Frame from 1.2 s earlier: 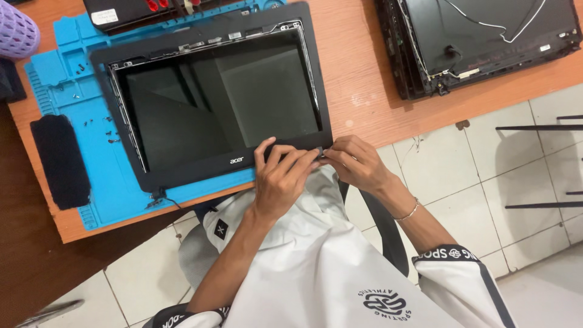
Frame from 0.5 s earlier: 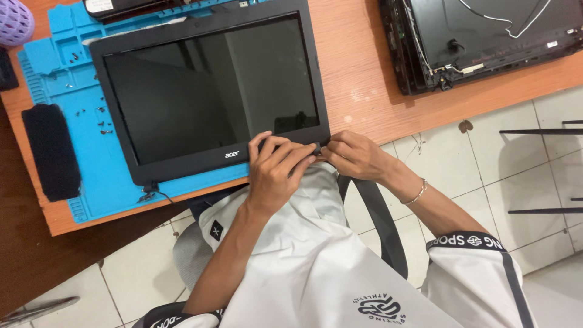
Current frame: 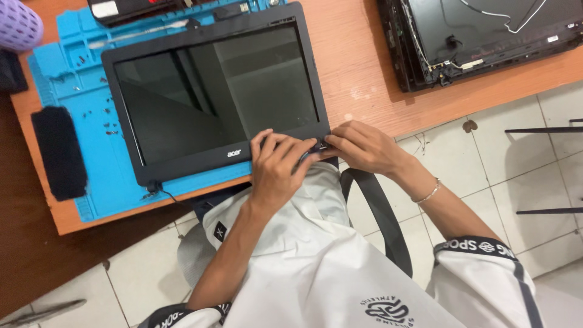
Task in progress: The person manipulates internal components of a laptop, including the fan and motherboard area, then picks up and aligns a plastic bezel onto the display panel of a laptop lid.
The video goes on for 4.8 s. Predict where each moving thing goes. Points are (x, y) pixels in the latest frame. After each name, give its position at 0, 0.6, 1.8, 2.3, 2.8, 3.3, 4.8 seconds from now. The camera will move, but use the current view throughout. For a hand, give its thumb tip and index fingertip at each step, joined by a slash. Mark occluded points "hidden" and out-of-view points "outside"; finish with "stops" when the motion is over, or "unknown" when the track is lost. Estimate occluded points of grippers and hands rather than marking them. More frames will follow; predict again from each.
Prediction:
black Acer plastic screen bezel: (216, 95) (218, 97) (216, 97) (215, 96) (215, 97) (220, 98) (224, 107)
left hand: (314, 156)/(312, 143) (319, 149)/(320, 141) (328, 148)/(326, 155) (333, 152)/(327, 157) (323, 156)/(324, 152) (290, 154)/(280, 131) (135, 147)/(130, 147)
right hand: (328, 154)/(331, 136) (340, 135)/(337, 129) (313, 106)/(329, 113) (314, 104)/(329, 111) (314, 105)/(329, 112) (327, 106)/(329, 106) (324, 108)/(325, 101)

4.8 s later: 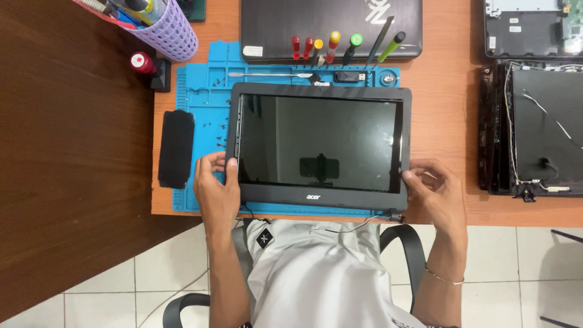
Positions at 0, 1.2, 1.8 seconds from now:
black Acer plastic screen bezel: (318, 147) (322, 139) (318, 131)
right hand: (406, 174)/(408, 167) (410, 169)/(412, 161) (409, 159)/(411, 149)

